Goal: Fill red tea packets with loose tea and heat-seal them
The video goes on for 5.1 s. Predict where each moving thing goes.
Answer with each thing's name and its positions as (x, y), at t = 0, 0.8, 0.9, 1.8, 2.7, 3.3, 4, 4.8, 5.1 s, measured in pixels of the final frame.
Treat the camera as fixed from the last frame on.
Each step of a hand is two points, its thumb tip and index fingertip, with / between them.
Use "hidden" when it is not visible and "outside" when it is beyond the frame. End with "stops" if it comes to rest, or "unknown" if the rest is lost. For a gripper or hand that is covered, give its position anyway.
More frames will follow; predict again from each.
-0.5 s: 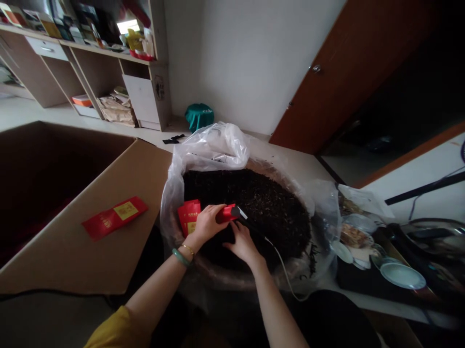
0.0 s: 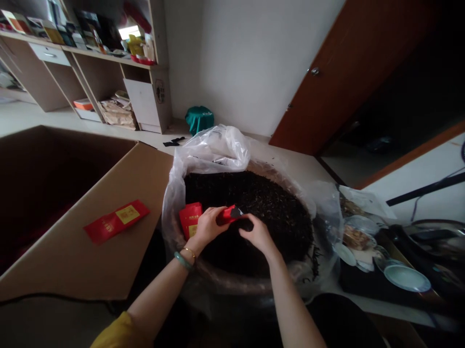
red tea packet with gold label: (226, 215) (226, 216) (226, 216) (224, 220) (223, 215) (221, 217) (225, 219) (228, 226) (228, 232)
left hand: (227, 222)/(227, 209) (227, 223)/(227, 209) (227, 224)/(227, 209) (228, 227)/(227, 207) (228, 218)/(226, 209) (226, 222)/(223, 204) (230, 224)/(225, 217) (232, 225)/(231, 215) (224, 232)/(229, 229)
right hand: (241, 230)/(238, 219) (242, 216)/(236, 211) (241, 217)/(234, 212) (232, 219)/(228, 216) (240, 215)/(234, 211) (237, 207)/(230, 205) (236, 221)/(232, 219) (234, 225)/(234, 223) (237, 234)/(237, 231)

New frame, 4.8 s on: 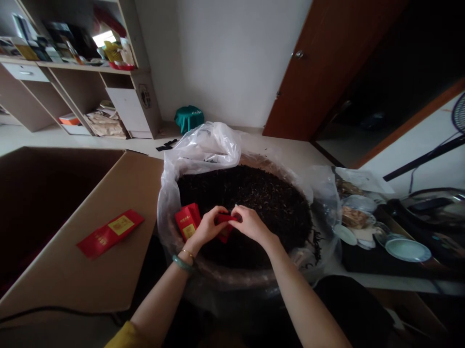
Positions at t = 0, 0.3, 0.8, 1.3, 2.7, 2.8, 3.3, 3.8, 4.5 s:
red tea packet with gold label: (225, 223) (225, 230) (226, 237) (227, 235) (224, 233) (223, 229) (218, 218) (219, 219) (220, 223)
black handheld heat sealer with white cord: hidden (246, 208) (246, 208) (246, 208) (246, 208) (246, 208) (240, 210) (243, 202) (234, 206)
left hand: (229, 222)/(227, 213) (220, 231)/(225, 227) (218, 236)/(217, 236) (220, 233)/(220, 234) (230, 215)/(227, 217) (231, 215)/(229, 215) (228, 214)/(225, 212) (230, 218)/(228, 217) (232, 219)/(229, 219)
right hand: (231, 222)/(230, 220) (235, 231)/(234, 227) (231, 242)/(235, 239) (231, 227)/(227, 229) (226, 213)/(226, 213) (226, 210)/(226, 210) (240, 221)/(239, 206) (241, 215)/(239, 202) (232, 218)/(229, 205)

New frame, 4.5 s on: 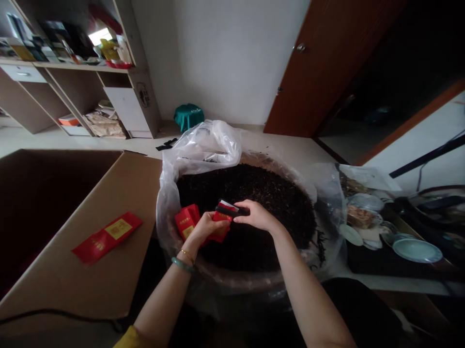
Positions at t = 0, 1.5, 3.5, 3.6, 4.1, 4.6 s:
red tea packet with gold label: (186, 223) (186, 223) (192, 220) (207, 206) (229, 217) (223, 218)
left hand: (232, 221)/(230, 221) (222, 208)/(221, 212) unknown
right hand: (232, 220)/(229, 206) (232, 207)/(231, 202) (201, 205)/(203, 209) (223, 198)/(225, 201) (239, 214)/(239, 216) (233, 220)/(232, 223)

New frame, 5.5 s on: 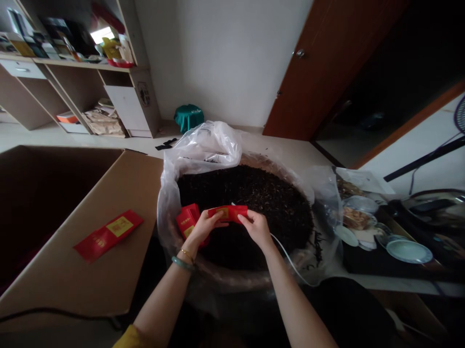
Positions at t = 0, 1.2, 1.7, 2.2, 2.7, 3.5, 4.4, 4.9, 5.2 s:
red tea packet with gold label: (227, 214) (235, 215) (225, 216) (219, 210) (218, 208) (217, 210) (217, 212) (218, 213) (221, 214)
left hand: (225, 211)/(228, 211) (231, 229)/(236, 205) (224, 221)/(227, 209) (222, 215)/(219, 203) (221, 214)/(217, 202) (221, 216)/(217, 202) (221, 219)/(216, 199) (225, 219)/(216, 198) (226, 219)/(223, 205)
right hand: (237, 214)/(235, 215) (242, 206)/(228, 212) (227, 204)/(222, 224) (227, 244)/(229, 216) (226, 244)/(218, 223) (236, 210)/(231, 201) (225, 213)/(218, 203) (228, 213)/(220, 210) (232, 211)/(223, 203)

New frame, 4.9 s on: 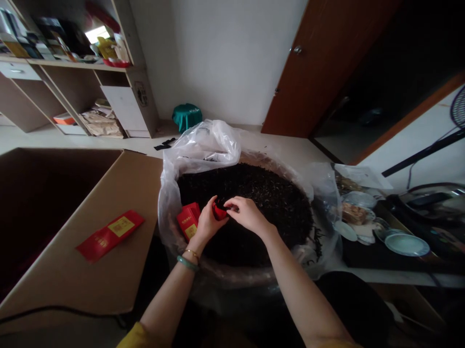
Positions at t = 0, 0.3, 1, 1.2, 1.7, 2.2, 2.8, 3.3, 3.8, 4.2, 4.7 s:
red tea packet with gold label: (219, 212) (222, 212) (224, 218) (224, 217) (230, 216) (229, 214) (229, 215) (228, 225) (227, 227) (223, 222) (223, 223)
left hand: (225, 218)/(216, 196) (227, 217)/(223, 203) (232, 226)/(226, 215) (231, 224)/(224, 217) (231, 232)/(229, 228) (236, 223)/(233, 214) (235, 223)/(232, 214) (229, 213)/(226, 215) (229, 213)/(228, 212) (232, 219)/(231, 215) (232, 219)/(231, 214)
right hand: (228, 211)/(221, 208) (232, 209)/(223, 202) (222, 211)/(223, 209) (223, 213)/(224, 210) (235, 204)/(240, 214) (231, 212)/(225, 205) (235, 208)/(232, 200) (232, 212)/(230, 211) (228, 213)/(228, 213) (238, 203)/(238, 197) (242, 213)/(243, 207)

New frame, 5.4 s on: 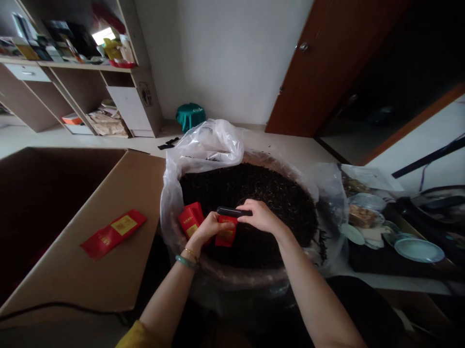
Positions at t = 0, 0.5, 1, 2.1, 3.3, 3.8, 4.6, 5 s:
red tea packet with gold label: (226, 230) (226, 230) (221, 229) (219, 223) hidden hidden hidden hidden
red tea packet with gold label: (190, 222) (190, 222) (190, 222) (190, 222) (190, 222) (190, 222) (190, 222) (221, 206)
left hand: (236, 228)/(235, 223) (236, 227)/(235, 221) (230, 213)/(228, 210) (223, 205)/(222, 211) (208, 216)/(208, 208) (213, 217)/(215, 209) (207, 213)/(210, 206) (214, 204)/(207, 194)
right hand: (238, 219)/(233, 212) (238, 220)/(232, 213) (234, 219)/(230, 212) (244, 213)/(245, 206) (207, 205)/(201, 200) unknown

